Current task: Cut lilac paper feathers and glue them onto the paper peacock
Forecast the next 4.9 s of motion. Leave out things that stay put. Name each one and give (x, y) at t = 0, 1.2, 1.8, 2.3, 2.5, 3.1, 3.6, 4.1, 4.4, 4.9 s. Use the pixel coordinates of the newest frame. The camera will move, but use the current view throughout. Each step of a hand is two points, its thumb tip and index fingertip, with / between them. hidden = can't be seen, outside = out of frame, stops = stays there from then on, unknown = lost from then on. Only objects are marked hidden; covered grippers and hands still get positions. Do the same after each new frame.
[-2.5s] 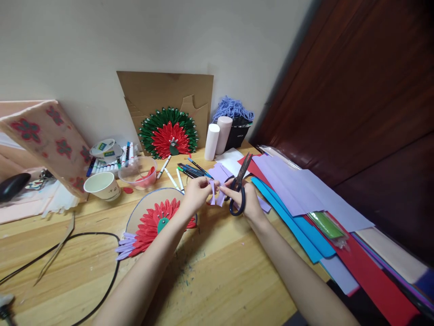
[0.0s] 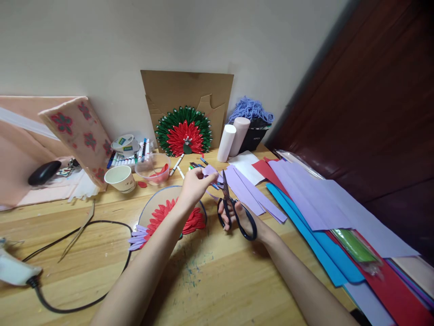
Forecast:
lilac paper feather piece: (210, 171) (210, 172) (206, 171) (215, 168) (214, 168) (215, 168) (220, 173) (219, 172) (217, 171) (212, 173)
left hand: (219, 173)/(215, 177) (218, 175)/(215, 178) (216, 175)/(210, 174) (220, 170)/(219, 185) (220, 170)/(220, 181) (217, 171)/(216, 173) (225, 177)/(222, 178) (222, 175)/(221, 177) (215, 172)/(215, 172) (207, 166)/(202, 165)
right hand: (239, 203)/(218, 211) (239, 207)/(225, 214) (226, 209)/(226, 214) (226, 201)/(226, 209) (226, 203)/(226, 210) (235, 207)/(221, 215) (237, 202)/(221, 212) (227, 198)/(220, 207) (221, 204)/(223, 209) (227, 210)/(222, 217)

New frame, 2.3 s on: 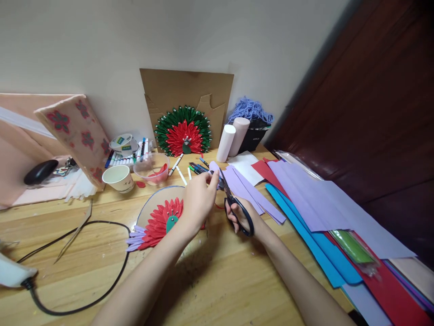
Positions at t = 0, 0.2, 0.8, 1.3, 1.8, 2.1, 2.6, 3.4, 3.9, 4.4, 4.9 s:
black-handled scissors: (230, 196) (229, 197) (226, 201) (229, 200) (229, 200) (228, 199) (224, 203) (225, 202) (225, 200) stops
left hand: (220, 171)/(219, 186) (219, 171)/(220, 182) (217, 172)/(215, 174) (224, 177)/(221, 178) (221, 176)/(220, 177) (215, 172)/(214, 173) (207, 167)/(201, 166) (212, 169)/(203, 164) (217, 169)/(207, 167) (219, 174)/(209, 169) (222, 177)/(213, 172)
right hand: (225, 202)/(225, 210) (225, 204)/(225, 210) (234, 208)/(220, 216) (236, 203)/(220, 213) (226, 199)/(219, 208) (220, 205)/(222, 210) (226, 211)/(221, 218) (226, 208)/(221, 215) (224, 209)/(222, 214) (232, 208)/(219, 217) (231, 205)/(222, 214)

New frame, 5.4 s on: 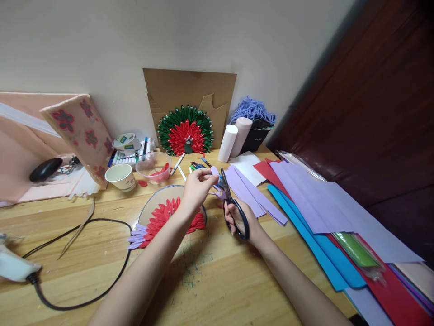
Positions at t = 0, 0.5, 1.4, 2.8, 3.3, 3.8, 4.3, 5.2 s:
black-handled scissors: (229, 198) (232, 198) (235, 209) stops
lilac paper feather piece: (215, 172) (218, 184) (232, 195) (232, 197) (230, 195) (233, 196) (232, 193) (234, 196)
left hand: (220, 175)/(216, 173) (226, 181)/(222, 187) (239, 202)/(231, 193) (232, 195)/(232, 195) (232, 193)/(231, 192) (232, 195)/(236, 193) (230, 190)/(233, 189) (233, 197)/(234, 198)
right hand: (226, 203)/(224, 211) (233, 205)/(238, 206) (233, 196)/(231, 193) (235, 198)/(231, 196) (231, 196)/(230, 194) (234, 196)/(234, 196) (236, 194)/(237, 191) (238, 196)/(236, 197)

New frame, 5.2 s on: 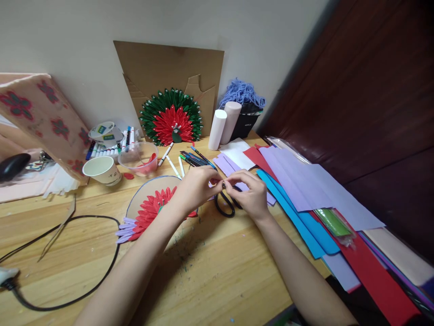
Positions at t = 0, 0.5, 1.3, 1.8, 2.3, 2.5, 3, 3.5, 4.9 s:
lilac paper feather piece: (223, 183) (223, 183) (224, 182) (223, 183) (221, 183) (223, 183) (224, 181) (215, 174) (220, 176)
left hand: (222, 183)/(223, 185) (220, 182)/(220, 184) (225, 181)/(222, 186) (222, 183)/(224, 189) (219, 184)/(219, 190) (223, 184)/(223, 189) (225, 180)/(223, 185) (215, 176)/(215, 182) (219, 173)/(216, 180)
right hand: (227, 182)/(225, 183) (228, 181)/(227, 179) (228, 181)/(228, 181) (229, 185)/(224, 185) (226, 188)/(219, 186) (225, 184)/(223, 181) (230, 182)/(228, 184) (235, 178)/(233, 177) (230, 181)/(225, 180)

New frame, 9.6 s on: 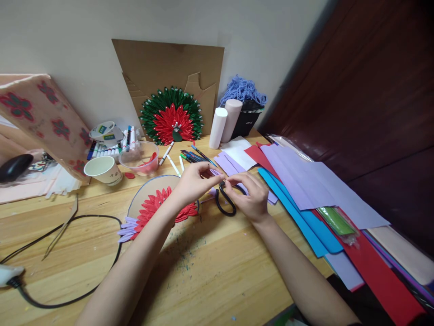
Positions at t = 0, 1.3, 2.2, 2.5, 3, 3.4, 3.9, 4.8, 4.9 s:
lilac paper feather piece: (224, 178) (223, 176) (104, 240) (100, 240) (99, 243) (97, 243) (93, 244) (90, 247) (90, 248)
left hand: (226, 177)/(223, 177) (224, 174)/(221, 176) (97, 248)/(102, 239) (94, 248)/(97, 240) (90, 251)/(95, 246) (91, 254)/(90, 242) (83, 255)/(83, 233) (97, 252)/(87, 226) (96, 252)/(87, 226)
right hand: (230, 182)/(227, 183) (229, 182)/(227, 181) (115, 242)/(113, 243) (108, 244)/(110, 243) (104, 246)/(109, 245) (104, 247)/(108, 244) (107, 244)/(110, 242) (105, 251)/(103, 253) (105, 252)/(103, 253)

